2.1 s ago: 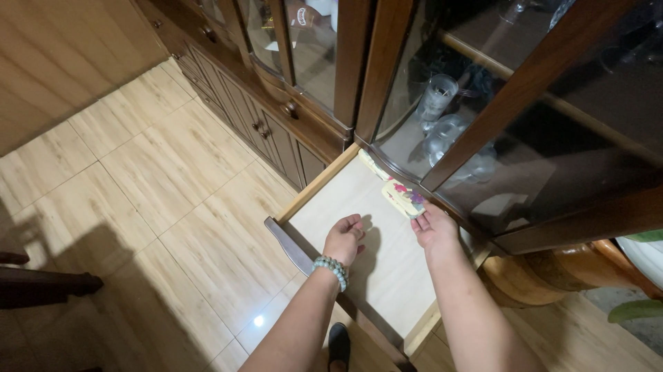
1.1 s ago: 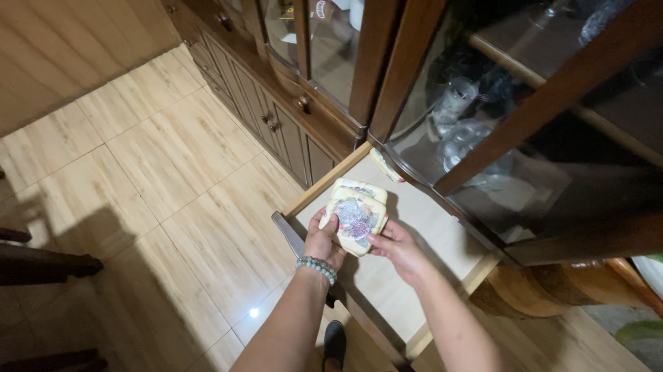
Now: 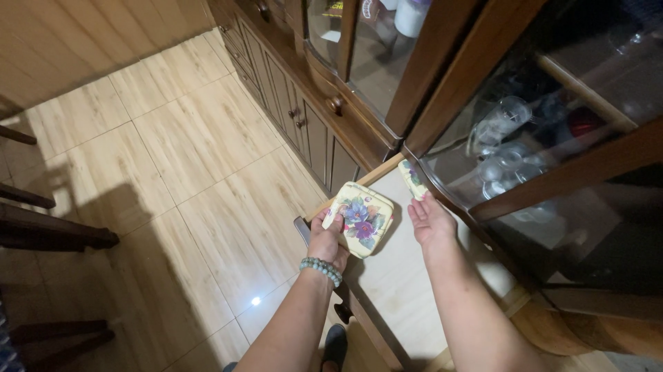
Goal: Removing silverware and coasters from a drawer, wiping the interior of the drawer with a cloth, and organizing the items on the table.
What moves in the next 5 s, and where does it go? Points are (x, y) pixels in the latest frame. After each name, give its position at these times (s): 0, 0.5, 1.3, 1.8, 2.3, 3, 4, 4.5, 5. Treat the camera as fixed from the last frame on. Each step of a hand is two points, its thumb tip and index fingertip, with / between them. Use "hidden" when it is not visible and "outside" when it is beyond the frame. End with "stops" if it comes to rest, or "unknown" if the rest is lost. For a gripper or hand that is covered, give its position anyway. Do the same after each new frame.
stack of floral coasters: (359, 219) (360, 224) (316, 240) (130, 305) outside outside outside outside outside
stack of floral coasters: (413, 180) (401, 202) (345, 203) hidden hidden hidden hidden hidden hidden
left hand: (338, 214)/(334, 207) (339, 217)/(336, 209) (297, 225)/(296, 209) (151, 279)/(160, 243) outside outside outside outside outside
right hand: (429, 193)/(422, 196) (396, 230)/(396, 218) (348, 265)/(350, 216) (194, 281)/(214, 239) outside outside outside outside outside

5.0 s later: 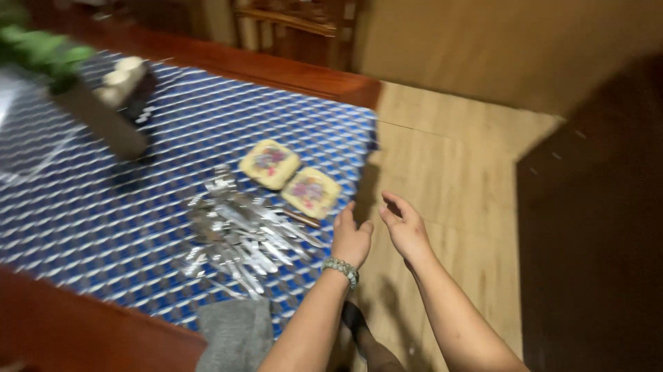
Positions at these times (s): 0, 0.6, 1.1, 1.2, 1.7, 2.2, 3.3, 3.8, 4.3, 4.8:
wooden drawer: outside outside outside outside outside (500, 358) (405, 296) (531, 355) outside (590, 350)
gray cleaning cloth: (234, 334) (234, 334) (234, 334) (234, 334) (234, 334) (234, 334) (281, 215) (488, 256) outside outside
left hand: (368, 223)/(350, 203) outside/(573, 347) outside outside outside (404, 320)/(401, 315) (328, 291)/(321, 268) (432, 328)/(416, 286) (470, 353)/(440, 291) (493, 332)/(455, 277)
right hand: (382, 209)/(385, 193) outside/(628, 368) outside outside outside (408, 349)/(416, 316) (278, 236)/(291, 218) (453, 267)/(461, 230) (649, 315)/outside outside/(610, 368)

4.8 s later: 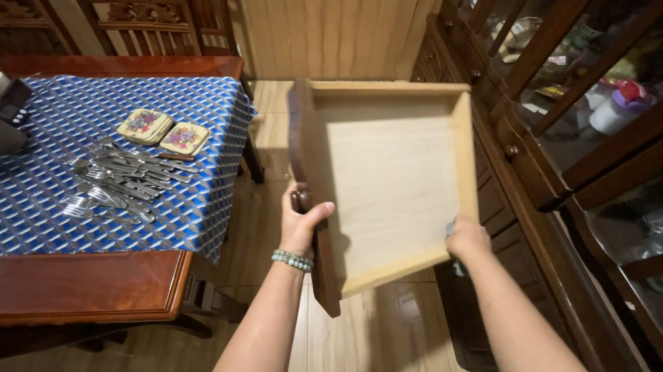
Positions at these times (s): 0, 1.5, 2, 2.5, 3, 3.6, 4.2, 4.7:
wooden drawer: (388, 191) (388, 175) (372, 178) (388, 190) (366, 156) (375, 158) (388, 155) (398, 163)
gray cleaning cloth: (455, 243) (421, 155) (446, 152) (355, 131) (346, 245) (360, 231) (474, 248) (514, 182)
left hand: (329, 205)/(306, 183) (310, 200)/(293, 175) (303, 201)/(284, 177) (318, 209)/(302, 181) (310, 189)/(285, 159) (333, 183)/(295, 150) (340, 183)/(304, 144) (339, 191)/(309, 149)
right hand: (453, 234)/(454, 227) (411, 156)/(416, 132) (451, 150)/(459, 128) (349, 131)/(347, 110) (328, 262)/(314, 261) (382, 240)/(371, 235) (432, 230)/(428, 222) (475, 172)/(477, 151)

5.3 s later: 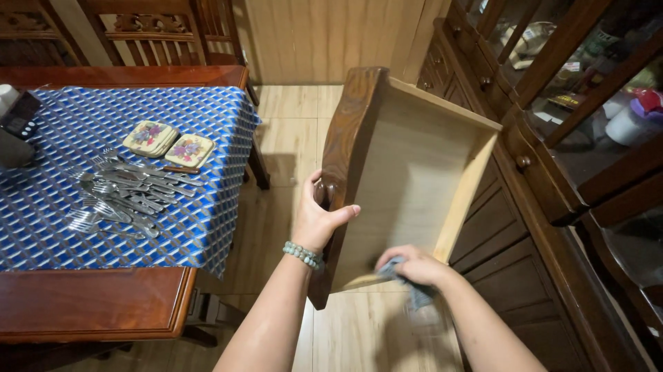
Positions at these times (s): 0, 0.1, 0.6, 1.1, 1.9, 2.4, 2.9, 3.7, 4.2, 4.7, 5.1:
wooden drawer: (406, 186) (401, 185) (398, 187) (394, 180) (367, 188) (392, 197) (357, 177) (347, 175) (376, 176) (419, 206) (429, 205)
gray cleaning cloth: (408, 281) (404, 288) (387, 291) (368, 233) (418, 99) (522, 171) (481, 217) (415, 263) (457, 226) (561, 319) outside
left hand: (357, 210)/(322, 170) (356, 207)/(322, 173) (354, 208)/(319, 176) (357, 216)/(318, 177) (342, 230)/(312, 177) (319, 225)/(299, 178) (300, 194)/(289, 196) (306, 197)/(319, 203) (327, 196)/(325, 196) (388, 215)/(373, 214) (405, 216)/(383, 217)
right hand: (402, 268)/(389, 262) (400, 278)/(383, 275) (383, 276)/(366, 273) (364, 212)/(356, 200) (420, 90)/(412, 79) (529, 146)/(521, 144) (489, 202)/(487, 194) (389, 288)/(386, 284) (461, 240)/(444, 214) (561, 315)/(586, 304) outside/(624, 364)

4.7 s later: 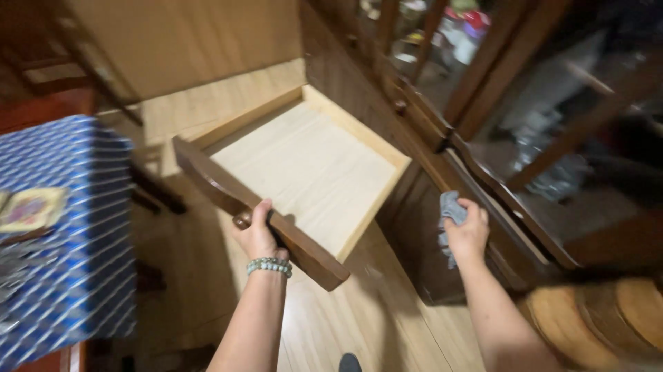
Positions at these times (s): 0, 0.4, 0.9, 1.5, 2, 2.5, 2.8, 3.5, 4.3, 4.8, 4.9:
wooden drawer: (295, 178) (331, 161) (338, 153) (330, 150) (326, 150) (341, 172) (395, 185) (451, 187) (452, 187) (442, 188) (441, 192)
gray cleaning cloth: (451, 222) (511, 244) (447, 168) (448, 167) (395, 239) (402, 251) (457, 261) (514, 272) (507, 270) (512, 286) (520, 281)
left hand: (266, 200)/(255, 204) (291, 192)/(275, 201) (299, 192)/(280, 201) (296, 191)/(280, 200) (294, 194)/(271, 199) (308, 199)/(293, 199) (355, 194)/(344, 196) (423, 187)/(395, 191) (405, 201)/(399, 203) (393, 209)/(365, 211) (388, 211)/(353, 209)
right hand: (450, 219)/(463, 202) (495, 251)/(505, 233) (446, 170)/(454, 153) (452, 178)/(449, 157) (401, 223)/(395, 214) (404, 209)/(404, 210) (461, 216)/(465, 219) (525, 224)/(523, 231) (518, 226)/(526, 227) (493, 250)/(508, 246) (498, 258)/(508, 243)

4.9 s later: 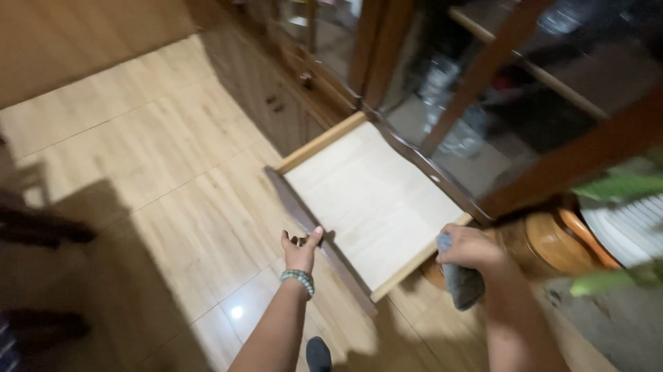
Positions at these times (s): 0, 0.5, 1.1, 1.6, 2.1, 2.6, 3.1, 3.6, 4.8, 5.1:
wooden drawer: (368, 207) (323, 236) hidden hidden hidden hidden hidden hidden hidden hidden
gray cleaning cloth: (460, 275) (214, 284) outside outside stops
left hand: (319, 230)/(282, 231) (180, 292)/(180, 275) outside outside outside outside outside outside outside outside
right hand: (436, 262)/(443, 242) (175, 294)/(168, 274) outside outside outside outside outside outside outside outside

